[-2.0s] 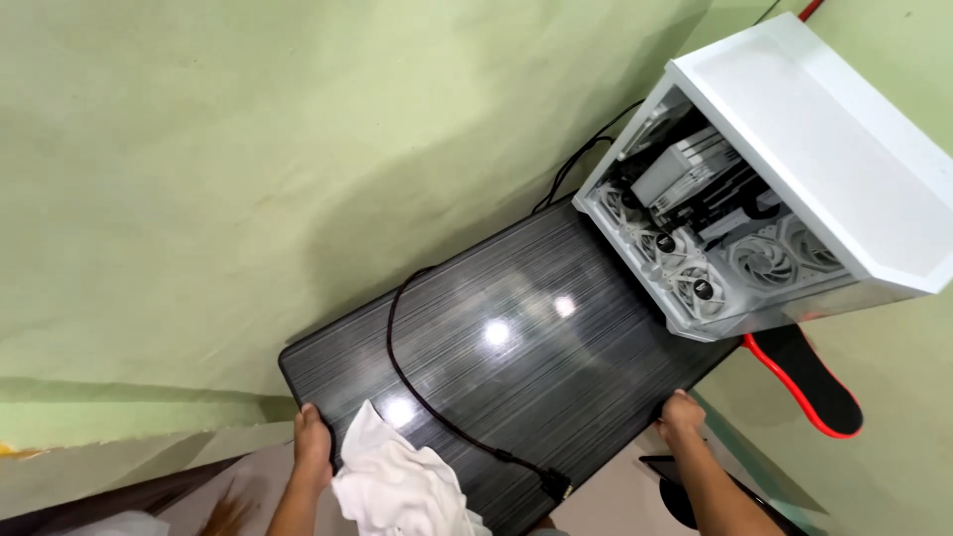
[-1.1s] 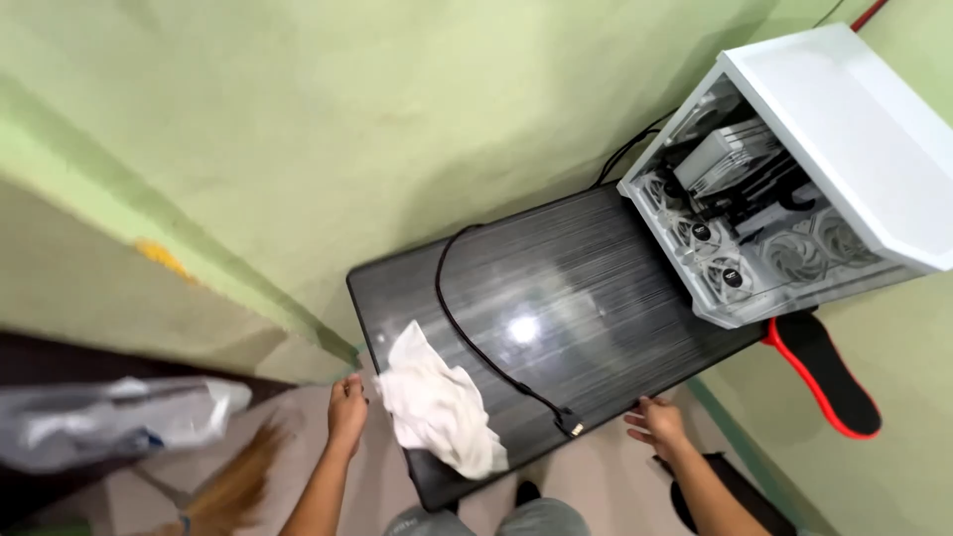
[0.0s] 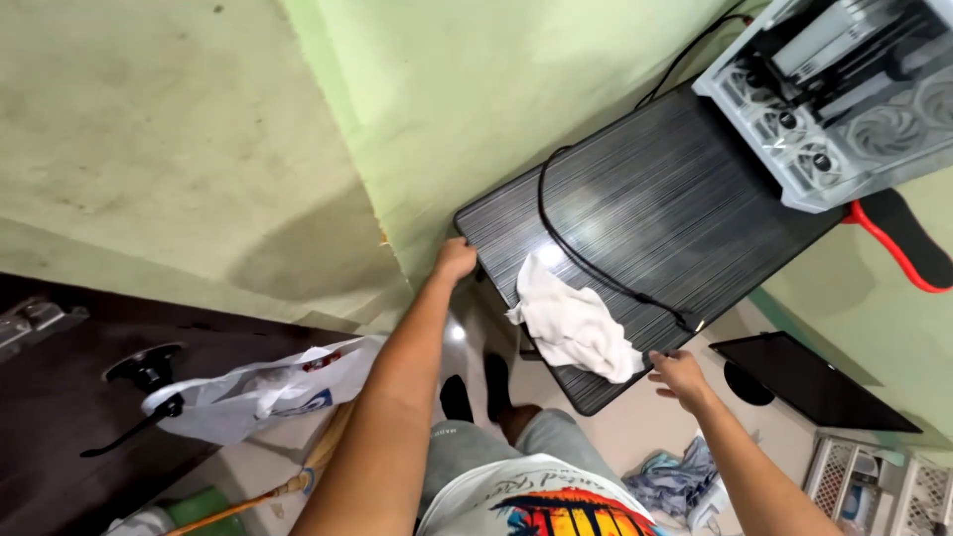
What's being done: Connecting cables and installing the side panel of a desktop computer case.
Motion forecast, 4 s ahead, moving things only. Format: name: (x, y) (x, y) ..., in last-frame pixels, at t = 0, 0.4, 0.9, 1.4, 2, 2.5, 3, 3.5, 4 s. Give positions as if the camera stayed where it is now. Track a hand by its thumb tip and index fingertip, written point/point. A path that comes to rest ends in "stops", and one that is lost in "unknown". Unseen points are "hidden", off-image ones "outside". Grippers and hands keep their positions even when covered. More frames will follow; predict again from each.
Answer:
dark wood-grain desk: (640, 231) (636, 247) (637, 244) (639, 244) (640, 247) (640, 247) (640, 247) (645, 258) (652, 273)
left hand: (473, 244)/(472, 244) (464, 259)/(461, 266) (465, 246)/(456, 254) (464, 249)/(455, 246) (539, 284)/(537, 259) (647, 392)/(651, 369) (514, 300)/(481, 291) (480, 253)/(473, 265) (466, 267)/(468, 289)
right hand: (649, 351)/(654, 358) (647, 357)/(666, 359) (646, 358)/(667, 362) (637, 365)/(656, 370) (640, 413)/(644, 407) (762, 506)/(759, 500) (746, 451)/(738, 444) (704, 359)/(694, 359) (694, 367)/(685, 370)

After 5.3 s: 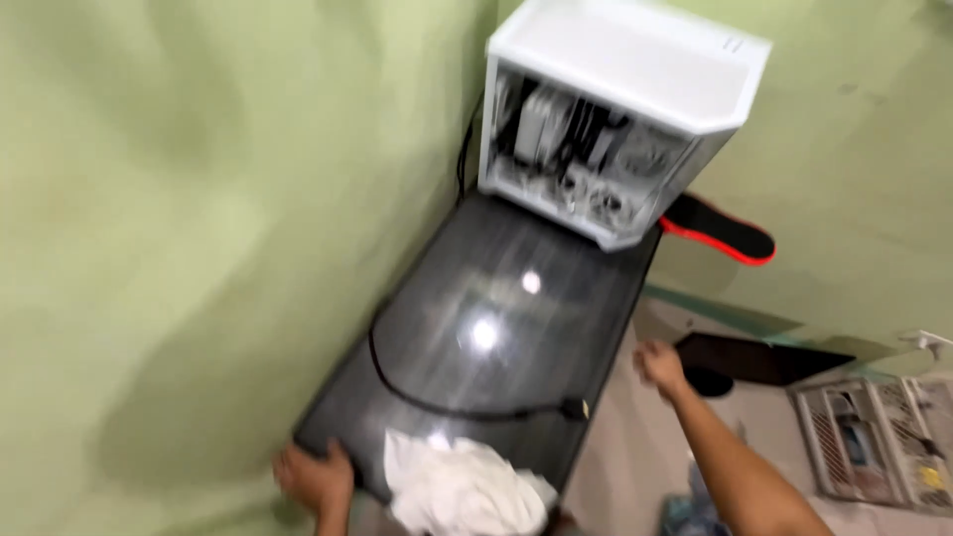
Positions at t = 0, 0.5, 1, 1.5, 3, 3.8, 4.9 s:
dark wood-grain desk: (491, 342) (479, 332) (485, 342) (482, 335) (467, 328) (476, 331) (500, 328)
left hand: (335, 441)/(290, 440) (385, 473)/(348, 491) (384, 470)/(347, 484) (385, 462)/(347, 480) (386, 476)/(323, 480) (392, 468)/(336, 470) (420, 350)/(370, 335)
right hand: (640, 347)/(638, 343) (626, 296)/(618, 305) (624, 296)/(617, 304) (619, 296)/(615, 306) (613, 295)/(609, 302) (620, 304)/(614, 311) (640, 320)/(637, 324)

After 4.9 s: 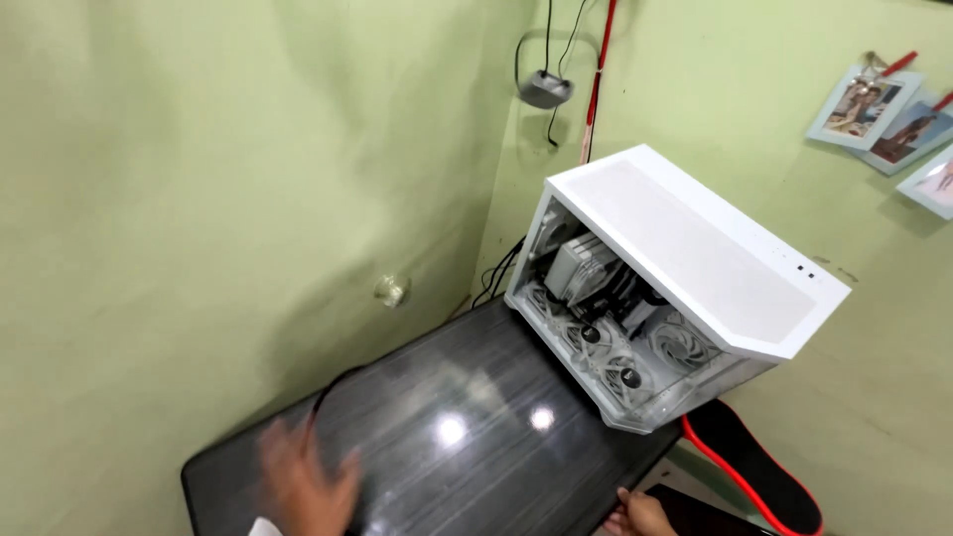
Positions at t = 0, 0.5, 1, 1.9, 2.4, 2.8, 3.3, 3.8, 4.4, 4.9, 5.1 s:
dark wood-grain desk: (469, 432) (482, 407) stops
left hand: (351, 456)/(302, 421) (397, 338)/(367, 322) (391, 329)/(370, 308) (355, 376)/(326, 346) (347, 387)/(317, 356) (367, 370)/(338, 336) (456, 264)/(429, 236) (471, 220)/(448, 205) (450, 279)/(444, 293) (440, 273)/(434, 295) (440, 276)/(434, 298)

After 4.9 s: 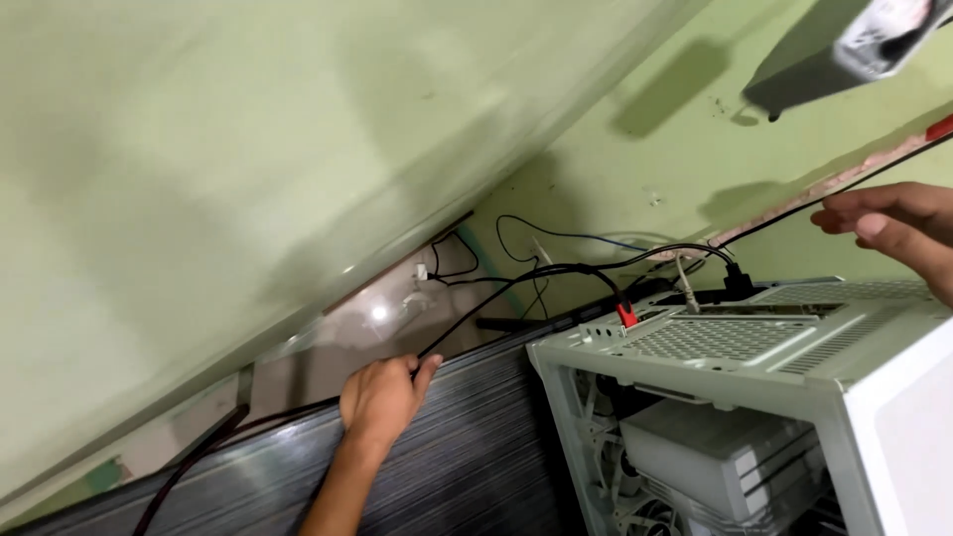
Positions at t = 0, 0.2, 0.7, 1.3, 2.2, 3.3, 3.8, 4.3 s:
dark wood-grain desk: (454, 476) (454, 476) (454, 476) (454, 476) (454, 476) (454, 476) (454, 476) (380, 503)
left hand: (437, 358)/(414, 382) (435, 363)/(413, 387) (439, 366)/(419, 383) (433, 361)/(412, 378) (443, 362)/(420, 379) outside/(229, 514) outside outside
right hand: (865, 220)/(838, 201) (864, 217)/(834, 201) (857, 222)/(833, 212) (767, 218)/(759, 212) (740, 225)/(739, 219) outside outside outside

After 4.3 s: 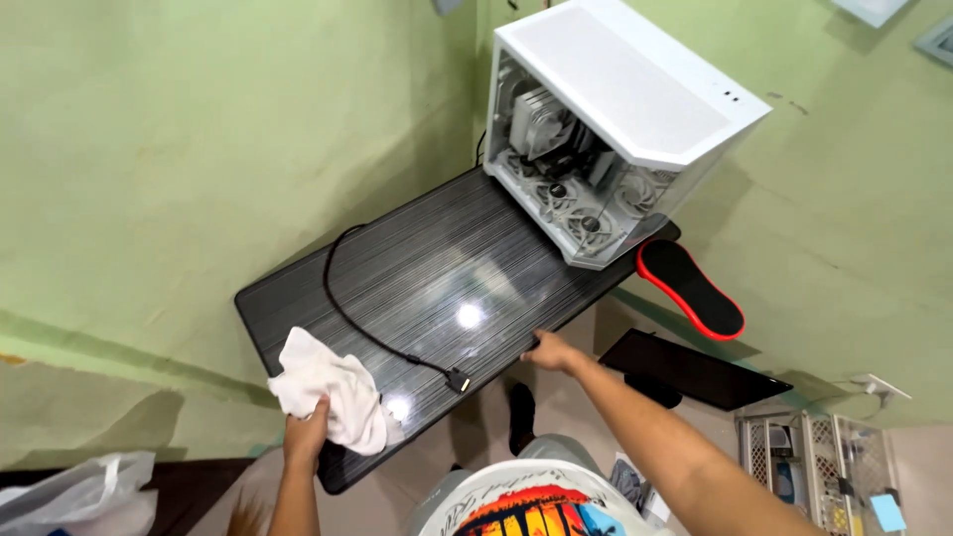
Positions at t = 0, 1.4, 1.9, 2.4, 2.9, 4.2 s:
dark wood-grain desk: (447, 298) (479, 288) stops
left hand: (327, 396)/(305, 402) (418, 398)/(389, 378) (506, 421)/(488, 399) (470, 490)/(442, 466) outside (444, 329)/(422, 318)
right hand: (520, 355)/(530, 333) (603, 407)/(607, 389) (686, 399)/(697, 377) (683, 435)/(694, 408) (664, 516)/(680, 480) (622, 271)/(623, 248)

